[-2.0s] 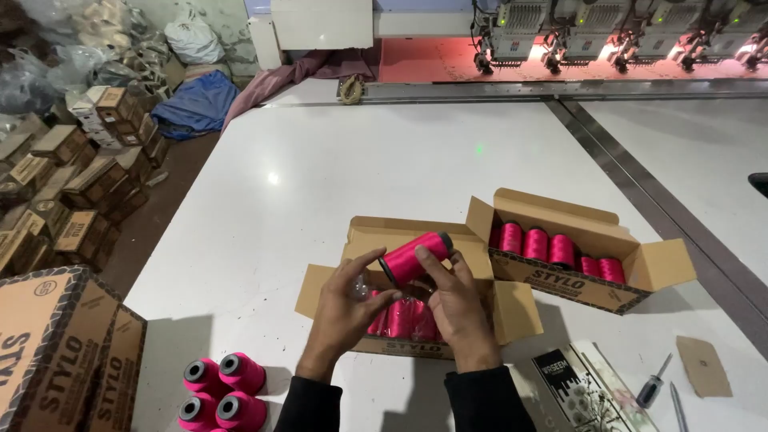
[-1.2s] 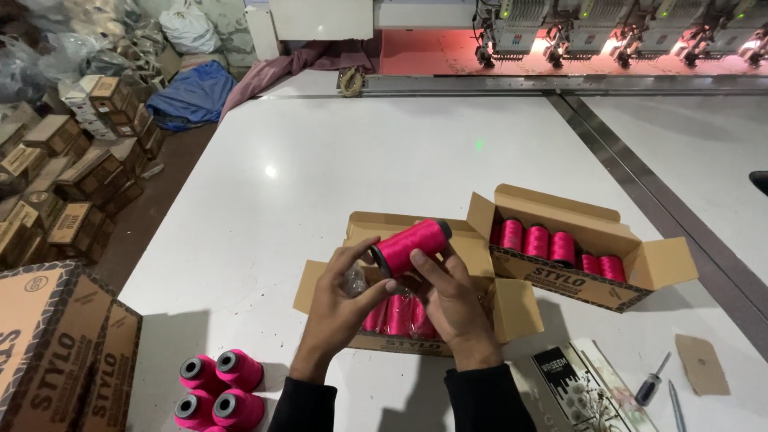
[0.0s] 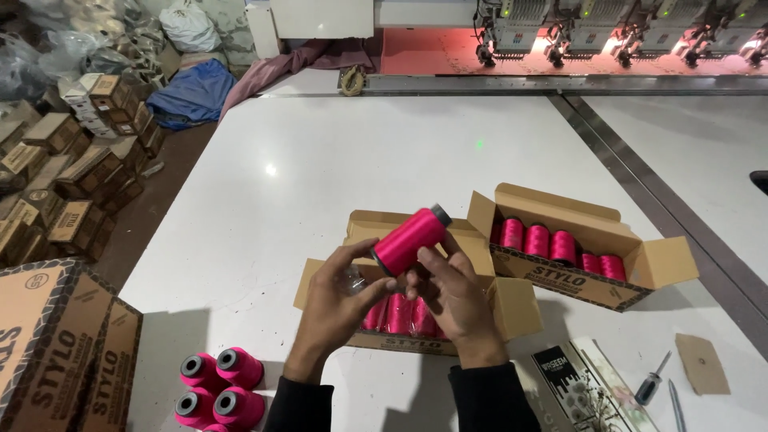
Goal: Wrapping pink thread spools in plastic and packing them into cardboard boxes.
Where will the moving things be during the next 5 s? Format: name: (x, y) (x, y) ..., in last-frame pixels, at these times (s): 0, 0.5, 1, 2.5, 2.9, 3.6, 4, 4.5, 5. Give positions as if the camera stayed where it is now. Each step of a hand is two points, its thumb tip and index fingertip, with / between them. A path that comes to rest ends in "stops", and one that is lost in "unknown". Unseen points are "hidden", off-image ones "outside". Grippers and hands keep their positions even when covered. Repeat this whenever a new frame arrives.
pink thread spool: (410, 241) (420, 245) (434, 245) (347, 292) (291, 367) (266, 379) stops
pink thread spool: hidden hidden hidden (449, 320) (449, 320) (449, 320) (448, 307) (438, 302) (392, 289)
crumpled clear plastic wrap: (353, 280) (371, 308) (361, 285) hidden hidden hidden hidden hidden hidden
left hand: (403, 288)/(378, 239) (379, 267)/(401, 297) (393, 272)/(393, 251) (312, 297)/(310, 308) (264, 309)/(269, 308) (322, 329)/(326, 315) (385, 348)/(391, 332) (399, 345)/(396, 337) (397, 272)/(395, 268)
right hand: (419, 251)/(417, 226) (419, 269)/(416, 228) (415, 260)/(436, 232) (342, 303)/(350, 270) (302, 372)/(287, 343) (388, 295)/(391, 287) (445, 309)/(450, 316) (444, 289)/(443, 297) (395, 266)/(394, 252)

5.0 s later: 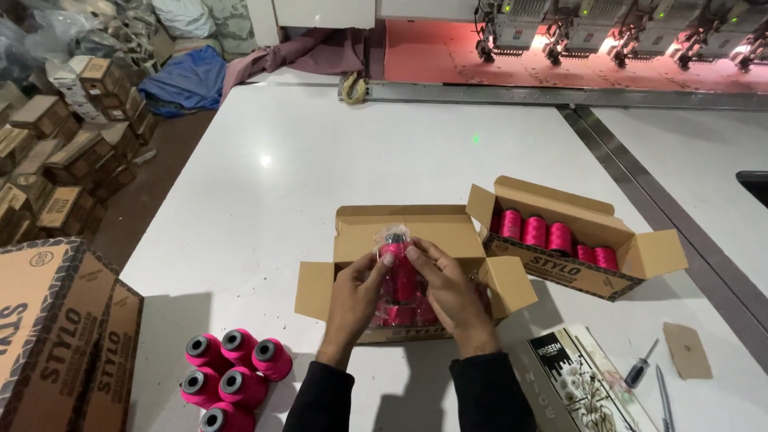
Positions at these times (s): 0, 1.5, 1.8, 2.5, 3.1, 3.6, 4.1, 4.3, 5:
pink thread spool: (398, 269) (413, 255) (424, 241) (419, 243) (429, 250) (440, 257) (444, 256) (439, 257) (427, 267)
crumpled clear plastic wrap: hidden (386, 268) (367, 281) (367, 303) (372, 294) (349, 291) (381, 307) (389, 314) (368, 287)
left hand: (400, 254)/(398, 252) (383, 270)/(378, 277) (356, 275)/(351, 251) (398, 263)/(388, 255) (378, 252)/(385, 259) (347, 244)/(344, 248) (409, 269)/(408, 261) (426, 277)/(421, 266) (365, 242)/(366, 244)
right hand: (400, 249)/(397, 236) (421, 238)/(414, 245) (443, 223)/(428, 226) (430, 229)/(423, 220) (438, 231)/(424, 237) (452, 227)/(427, 237) (459, 228)/(424, 237) (451, 224)/(421, 236) (426, 242)/(415, 246)

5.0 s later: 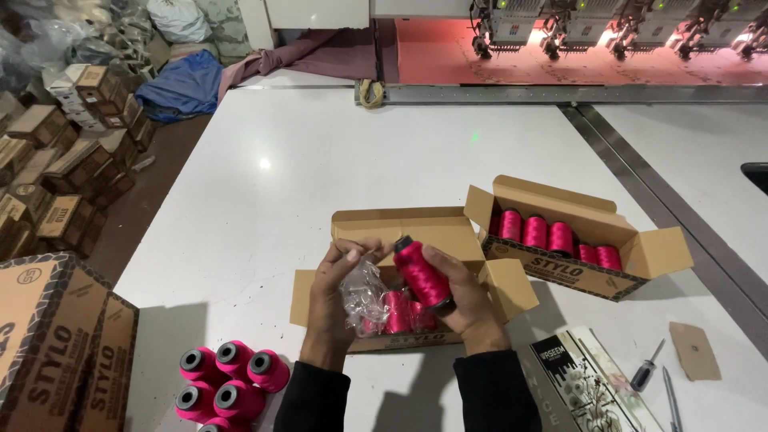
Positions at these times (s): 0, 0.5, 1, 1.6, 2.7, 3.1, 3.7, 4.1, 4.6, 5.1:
pink thread spool: (422, 275) (418, 276) (411, 286) (443, 265) (425, 237) (424, 235) (429, 240) (445, 240) (424, 247) (415, 227)
crumpled clear plastic wrap: (364, 295) (380, 303) hidden hidden (375, 286) (373, 286) (372, 287) (380, 296) hidden hidden
left hand: (359, 249)/(361, 252) (398, 267)/(396, 260) (387, 281)/(387, 278) (408, 292)/(416, 286) (404, 269)/(393, 265) (405, 272)/(391, 265) (403, 274)/(389, 267) (409, 280)/(409, 259) (377, 273)/(381, 271) (381, 314)/(381, 321)
right hand: (423, 247)/(411, 251) (420, 248)/(415, 247) (399, 266)/(402, 258) (455, 237)/(438, 248) (447, 236)/(431, 219) (446, 237)/(420, 214) (456, 238)/(420, 214) (456, 236)/(448, 210) (433, 244)/(421, 224) (415, 237)/(435, 222)

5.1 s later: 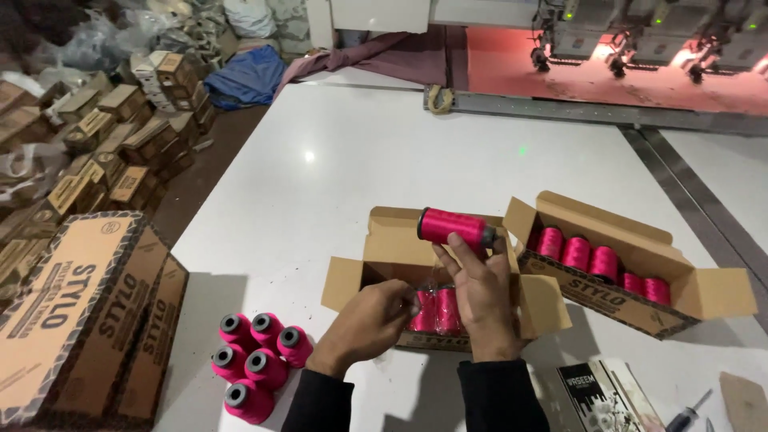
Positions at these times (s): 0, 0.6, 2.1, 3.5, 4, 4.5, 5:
pink thread spool: (455, 228) (328, 272) hidden (299, 315) stops
pink thread spool: (448, 310) (448, 310) (449, 307) (403, 261) (424, 280) (439, 284) (453, 266)
crumpled clear plastic wrap: hidden hidden hidden hidden hidden (407, 282) (424, 282)
left hand: (410, 309)/(409, 316) (328, 353)/(335, 355) (356, 267)/(348, 270) (393, 240)/(403, 255) (423, 267)/(423, 254) (410, 260)/(417, 274) (440, 270)/(432, 241)
right hand: (453, 239)/(475, 227) (325, 288)/(339, 257) (436, 308)/(457, 311) (405, 239)/(404, 224) (451, 241)/(441, 241) (469, 251)/(448, 258) (465, 250)/(439, 260)

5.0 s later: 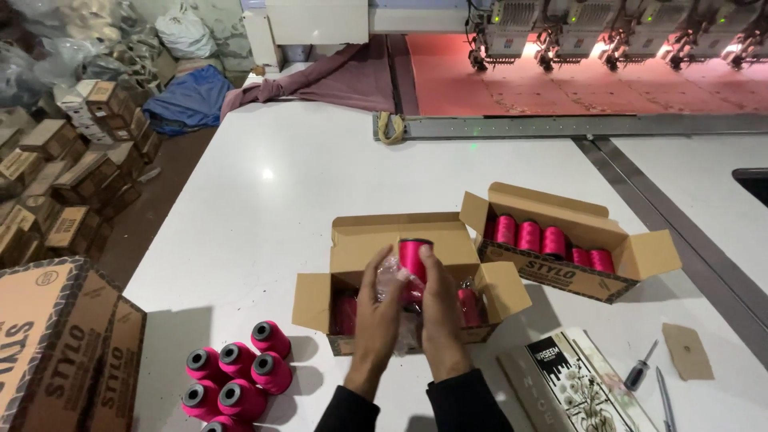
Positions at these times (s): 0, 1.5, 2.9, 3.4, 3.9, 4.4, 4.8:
pink thread spool: (414, 266) (430, 274) (428, 274) (424, 267) (424, 275) (438, 271) (435, 273)
crumpled clear plastic wrap: (390, 286) (367, 307) (374, 279) (365, 281) (379, 279) (378, 282) (392, 286)
left hand: (403, 272)/(393, 245) (361, 280)/(366, 279) (403, 264)/(400, 256) (386, 264)/(387, 255) (386, 273)/(384, 271) (396, 272)/(397, 257) (393, 279)/(394, 274)
right hand: (424, 249)/(403, 262) (461, 244)/(418, 251) (424, 279)/(423, 238) (409, 281)/(417, 247) (409, 295)/(410, 258) (426, 286)/(434, 257) (422, 295)/(427, 260)

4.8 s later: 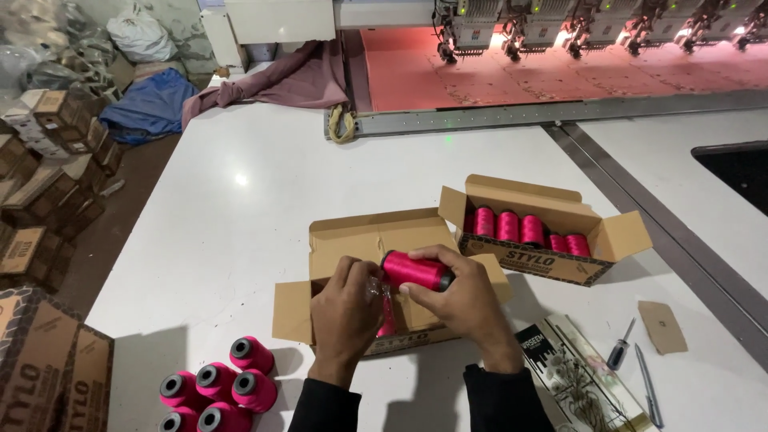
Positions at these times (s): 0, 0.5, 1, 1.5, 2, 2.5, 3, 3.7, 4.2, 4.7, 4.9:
pink thread spool: (416, 271) (413, 267) (418, 253) (410, 260) (413, 265) (405, 275) (401, 273) (424, 264) (419, 250) (386, 256) (392, 250)
crumpled clear plastic wrap: (374, 288) (350, 276) (361, 279) (357, 278) (350, 278) (362, 282) (352, 280) (361, 288) (355, 284) (353, 283) (367, 288)
left hand: (375, 281)/(375, 275) (356, 269)/(355, 270) (389, 266)/(384, 248) (389, 265)/(383, 246) (380, 261)/(374, 242) (372, 270)/(367, 266) (361, 267)/(353, 267) (386, 276)/(383, 253) (385, 270)/(384, 263) (393, 282)/(372, 237) (385, 282)/(388, 242)
right hand: (405, 294)/(408, 258) (405, 284)/(410, 258) (419, 253)/(422, 241) (416, 254)/(406, 251) (427, 243)/(406, 259) (412, 258)/(401, 266) (389, 280)/(401, 269) (423, 253)/(431, 256) (410, 261)/(426, 241) (404, 279)/(404, 250) (421, 265)/(402, 237)

